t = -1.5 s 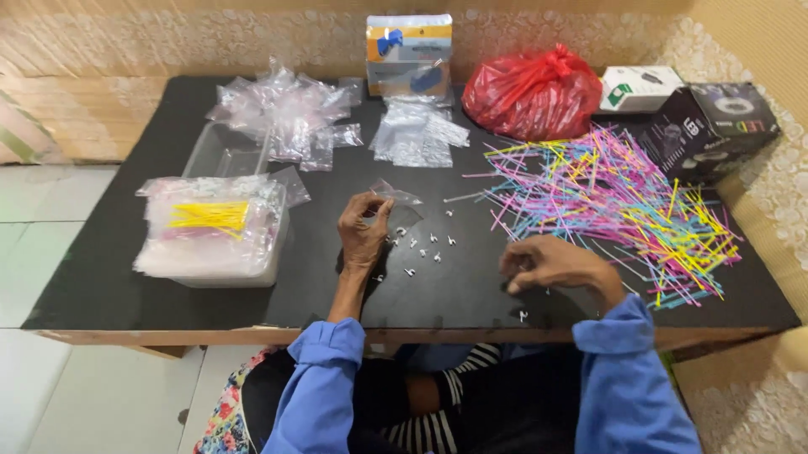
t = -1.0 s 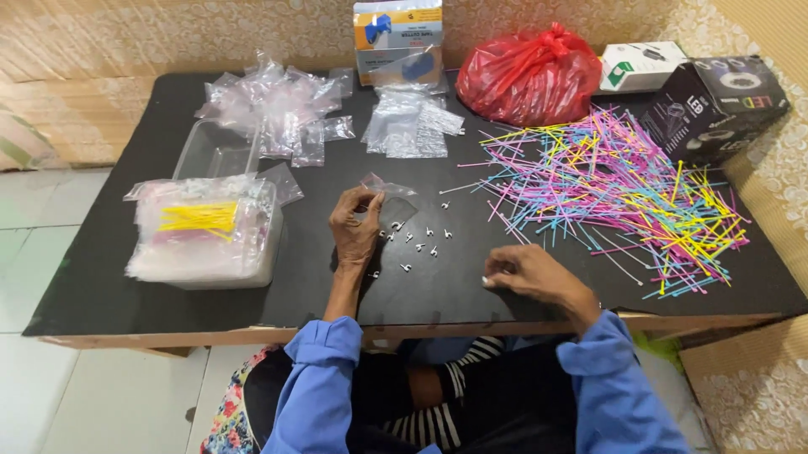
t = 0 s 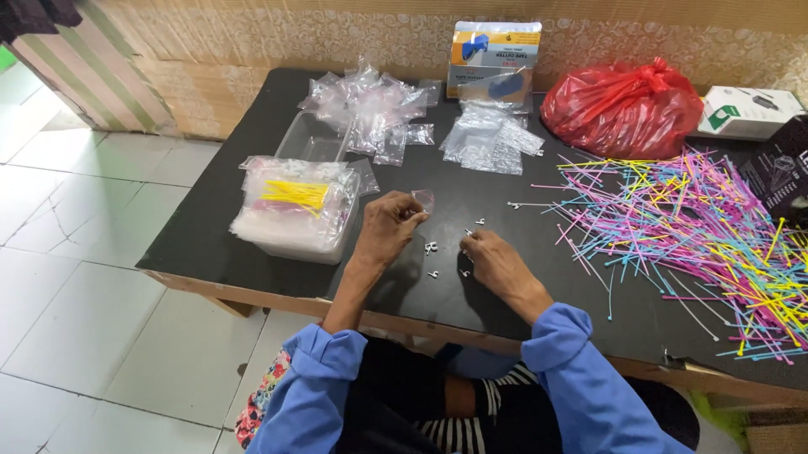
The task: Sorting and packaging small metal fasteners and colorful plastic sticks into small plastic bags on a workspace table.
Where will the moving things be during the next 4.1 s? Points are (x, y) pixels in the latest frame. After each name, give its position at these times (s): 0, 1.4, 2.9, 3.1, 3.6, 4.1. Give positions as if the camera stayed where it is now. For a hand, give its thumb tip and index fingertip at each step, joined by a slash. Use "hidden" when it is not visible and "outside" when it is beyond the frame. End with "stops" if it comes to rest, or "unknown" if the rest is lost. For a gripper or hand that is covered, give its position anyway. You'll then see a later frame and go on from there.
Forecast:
small clear plastic bag: (420, 206) (433, 227) (419, 231) (399, 232) (414, 233) (423, 231)
left hand: (426, 214)/(422, 210) (441, 228)/(433, 218) (422, 230)/(413, 221) (402, 233)/(388, 223) (415, 234)/(408, 227) (426, 232)/(414, 216)
right hand: (474, 253)/(464, 253) (477, 243)/(474, 220) (450, 202)/(444, 193) (422, 214)/(414, 200) (453, 255)/(444, 257) (442, 215)/(444, 203)

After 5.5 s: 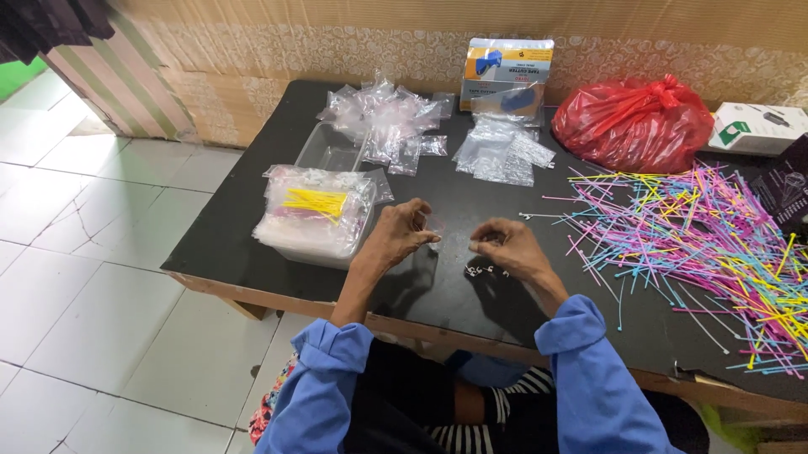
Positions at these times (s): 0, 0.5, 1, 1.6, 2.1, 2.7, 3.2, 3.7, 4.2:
small clear plastic bag: (433, 237) (444, 237) (452, 239) (442, 240) (447, 241) (453, 240) (443, 239) stops
white plastic stick: (543, 216) (543, 216) (543, 216) (543, 216) (543, 216) (543, 216) (551, 210) (500, 241) (491, 242)
left hand: (435, 240)/(429, 215) (448, 239)/(443, 217) (454, 239)/(450, 218) (443, 241)/(437, 217) (448, 242)/(442, 218) (455, 242)/(448, 218) (441, 243)/(434, 220) stops
right hand: (474, 252)/(473, 240) (450, 224)/(437, 215) (459, 226)/(443, 222) (484, 245)/(475, 244) (486, 247)/(483, 243) (472, 214)/(466, 202) (519, 224)/(508, 217) (484, 281)/(486, 256) (485, 264)/(480, 259)

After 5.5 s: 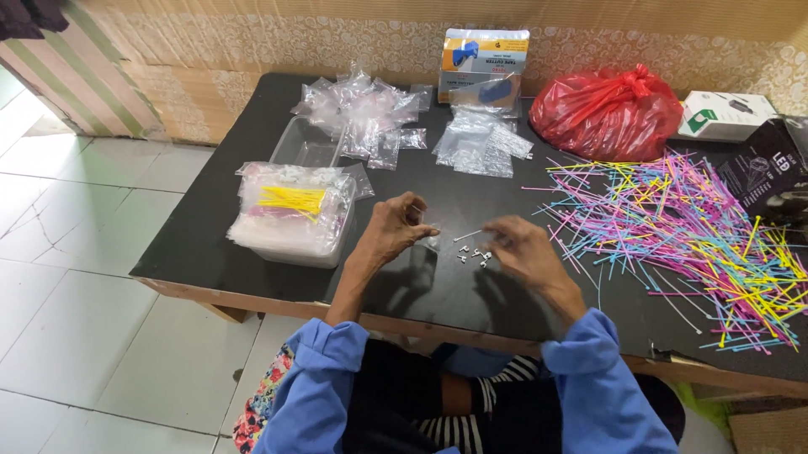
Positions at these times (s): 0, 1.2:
right hand: (481, 247)/(482, 227) (440, 222)/(440, 215)

